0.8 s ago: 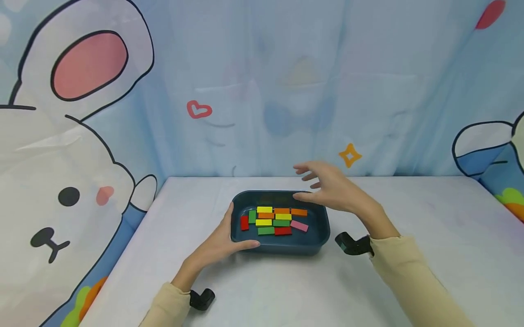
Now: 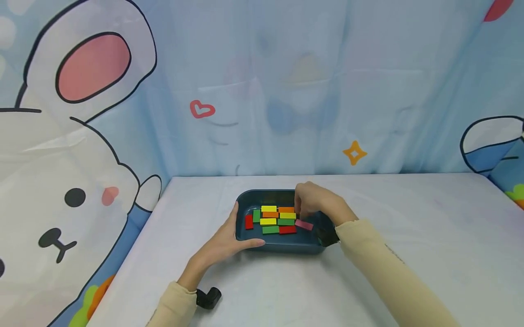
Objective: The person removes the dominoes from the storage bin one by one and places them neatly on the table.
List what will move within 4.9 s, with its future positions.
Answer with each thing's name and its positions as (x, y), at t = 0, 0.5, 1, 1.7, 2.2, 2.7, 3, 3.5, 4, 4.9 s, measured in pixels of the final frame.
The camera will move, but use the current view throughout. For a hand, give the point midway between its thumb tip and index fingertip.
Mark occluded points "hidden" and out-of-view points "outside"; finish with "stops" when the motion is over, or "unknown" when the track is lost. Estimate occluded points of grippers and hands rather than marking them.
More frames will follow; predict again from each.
pink domino: (304, 224) (306, 225) (306, 225) (307, 225) (307, 226) (307, 223) (309, 221) (323, 194) (344, 203) (345, 213)
right hand: (311, 214) (308, 219) (311, 221) (311, 220) (309, 218) (310, 219) (314, 219) (335, 193) (357, 203) (358, 214)

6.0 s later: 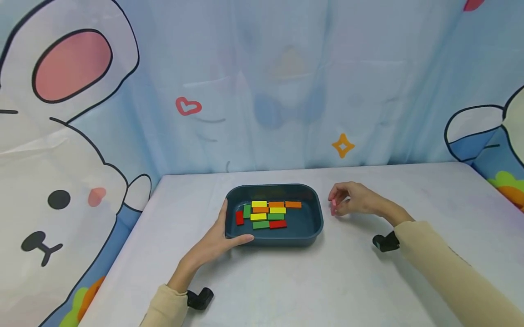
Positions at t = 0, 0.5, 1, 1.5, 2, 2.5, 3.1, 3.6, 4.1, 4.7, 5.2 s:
orange domino: (293, 204) (293, 204) (293, 204) (293, 204) (295, 205) (298, 211) (300, 215) (302, 215) (303, 219) (286, 208) (318, 187)
right hand: (344, 206) (344, 180) (290, 179) (288, 196) (296, 202) (305, 208) (309, 215) (308, 216) (308, 220) (296, 205) (330, 185)

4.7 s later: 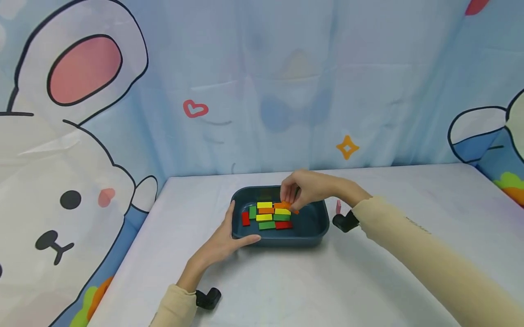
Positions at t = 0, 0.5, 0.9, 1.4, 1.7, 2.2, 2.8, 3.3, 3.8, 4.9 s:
orange domino: (292, 208) (324, 187) (357, 192) (351, 204) (349, 206) stops
right hand: (301, 206) (336, 186) (368, 189) (362, 202) (360, 204) (358, 206) (357, 206) (362, 204) (370, 194) (290, 207)

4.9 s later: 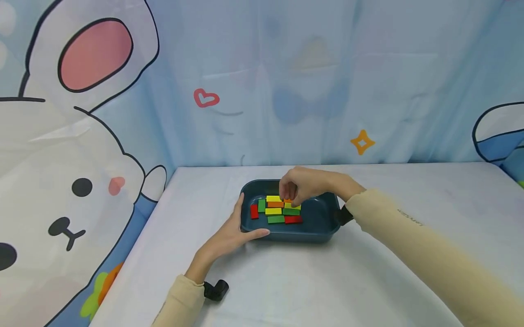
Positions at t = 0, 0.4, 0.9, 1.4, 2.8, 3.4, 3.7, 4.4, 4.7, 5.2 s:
red domino: (293, 219) (293, 219) (293, 221) (297, 225) (296, 225) (332, 190) (364, 186) (369, 205) stops
right hand: (301, 203) (302, 215) (302, 220) (304, 224) (308, 226) (342, 191) (374, 185) (379, 202) stops

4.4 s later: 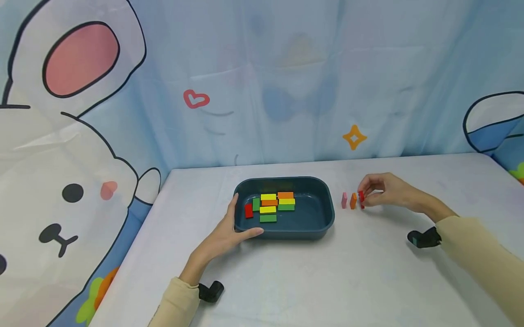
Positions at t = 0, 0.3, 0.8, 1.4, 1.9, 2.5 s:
right hand: (372, 197) (373, 200) (373, 200) (372, 201) (385, 194) unknown

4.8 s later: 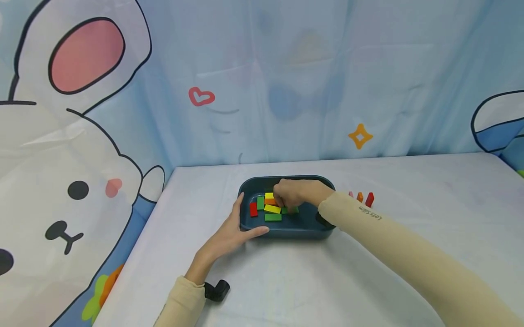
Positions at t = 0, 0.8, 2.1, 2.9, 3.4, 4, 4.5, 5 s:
green domino: (290, 210) (290, 208) (384, 195) (380, 201) stops
right hand: (299, 210) (303, 208) (393, 193) (391, 201) (390, 201) (390, 201) (407, 199) (362, 183)

